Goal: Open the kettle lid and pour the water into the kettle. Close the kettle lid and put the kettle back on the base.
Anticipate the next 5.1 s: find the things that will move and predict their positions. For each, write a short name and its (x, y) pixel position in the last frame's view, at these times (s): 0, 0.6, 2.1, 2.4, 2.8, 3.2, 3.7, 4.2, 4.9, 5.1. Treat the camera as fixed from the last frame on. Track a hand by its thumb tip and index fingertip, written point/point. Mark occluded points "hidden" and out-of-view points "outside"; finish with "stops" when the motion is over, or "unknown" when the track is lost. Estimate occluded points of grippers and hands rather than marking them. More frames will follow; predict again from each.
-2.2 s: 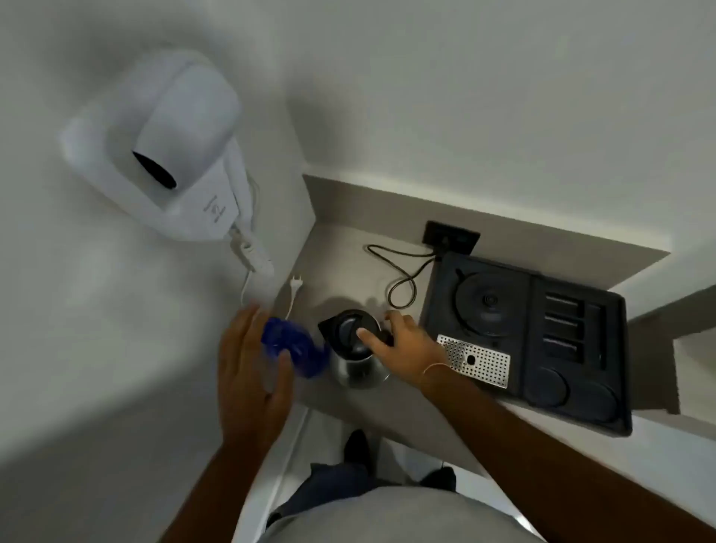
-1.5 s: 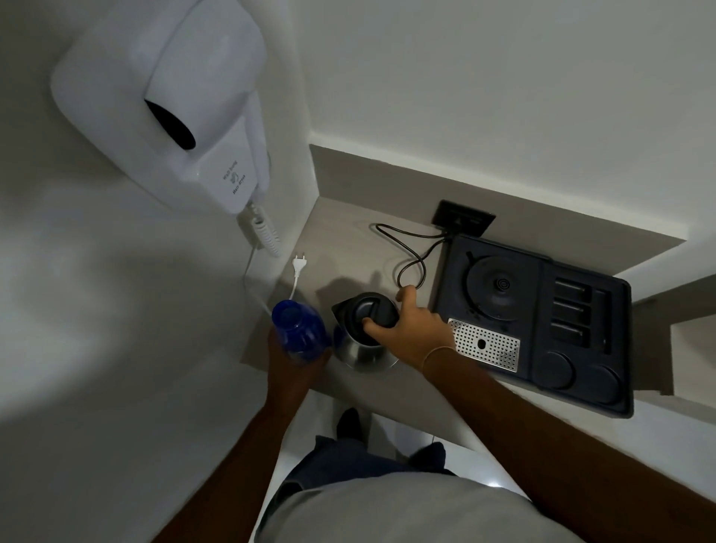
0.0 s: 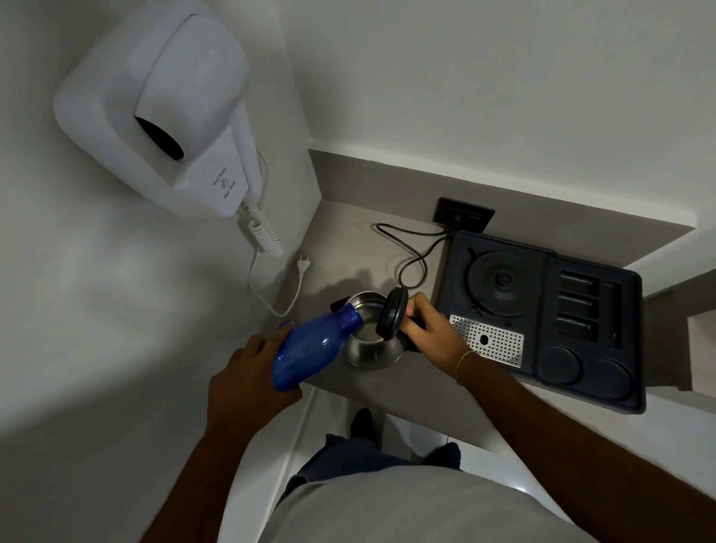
blue water bottle: (310, 348) (308, 349) (294, 349) (294, 349) (309, 330) (281, 326) (286, 334) (296, 338) stops
blue bottle cap: hidden hidden hidden hidden hidden hidden hidden hidden (230, 344) (256, 315)
left hand: (301, 391)/(286, 325) (294, 392)/(284, 325) (287, 381)/(281, 316) (288, 381)/(281, 315) (305, 371)/(290, 317) (317, 355)/(276, 312) (311, 374)/(291, 334) (285, 346)/(284, 349) (256, 350)/(230, 329) (274, 329)/(258, 298)
right hand: (394, 314)/(410, 322) (394, 314)/(411, 321) (396, 313)/(412, 321) (395, 315)/(412, 321) (395, 315)/(412, 321) (395, 315)/(411, 321) (395, 316)/(408, 321) (395, 315)/(410, 321) (391, 314)/(408, 318) (375, 313)/(399, 311)

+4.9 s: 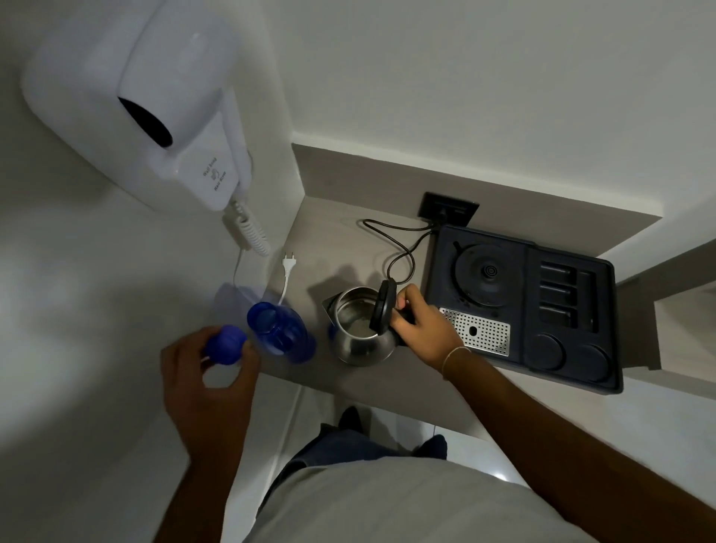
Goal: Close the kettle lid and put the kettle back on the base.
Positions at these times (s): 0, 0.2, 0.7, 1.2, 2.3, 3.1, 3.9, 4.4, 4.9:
blue bottle cap: (226, 345) (253, 313) (269, 313) (262, 315) hidden (262, 320) hidden hidden hidden
steel kettle with black lid: (361, 326) (361, 326) (361, 324) (360, 323) (361, 326) (378, 316) (537, 213) (508, 252) (510, 254)
left hand: (250, 351)/(221, 329) (268, 328)/(250, 296) (279, 333)/(272, 293) (265, 341)/(275, 299) (280, 327)/(302, 264) (390, 171)/(373, 100) (540, 117)/(556, 39) (506, 170)/(515, 115) (498, 181)/(502, 132)
right hand: (386, 308)/(402, 311) (370, 307)/(393, 305) (353, 313)/(387, 299) (349, 314)/(384, 300) (362, 303)/(393, 309) (427, 288)/(441, 315) (626, 185)/(616, 203) (566, 232)/(580, 244) (571, 230)/(579, 240)

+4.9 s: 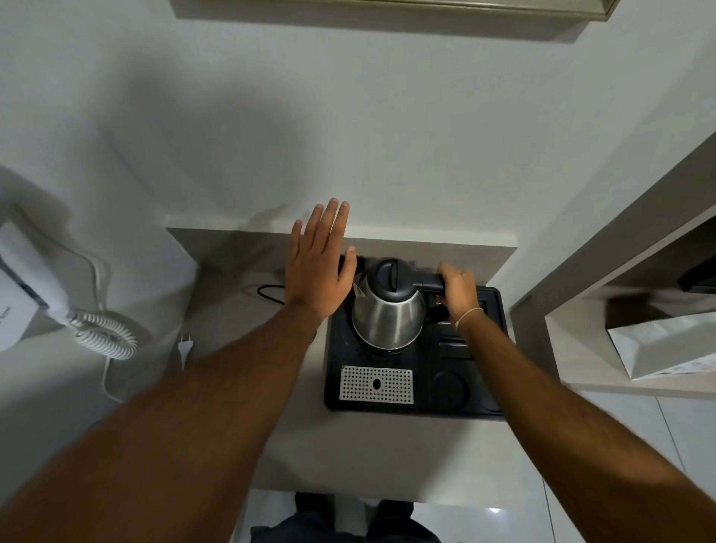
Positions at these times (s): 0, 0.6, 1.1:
right hand: (438, 274)/(442, 285) (440, 280)/(447, 297) (432, 275)/(441, 299)

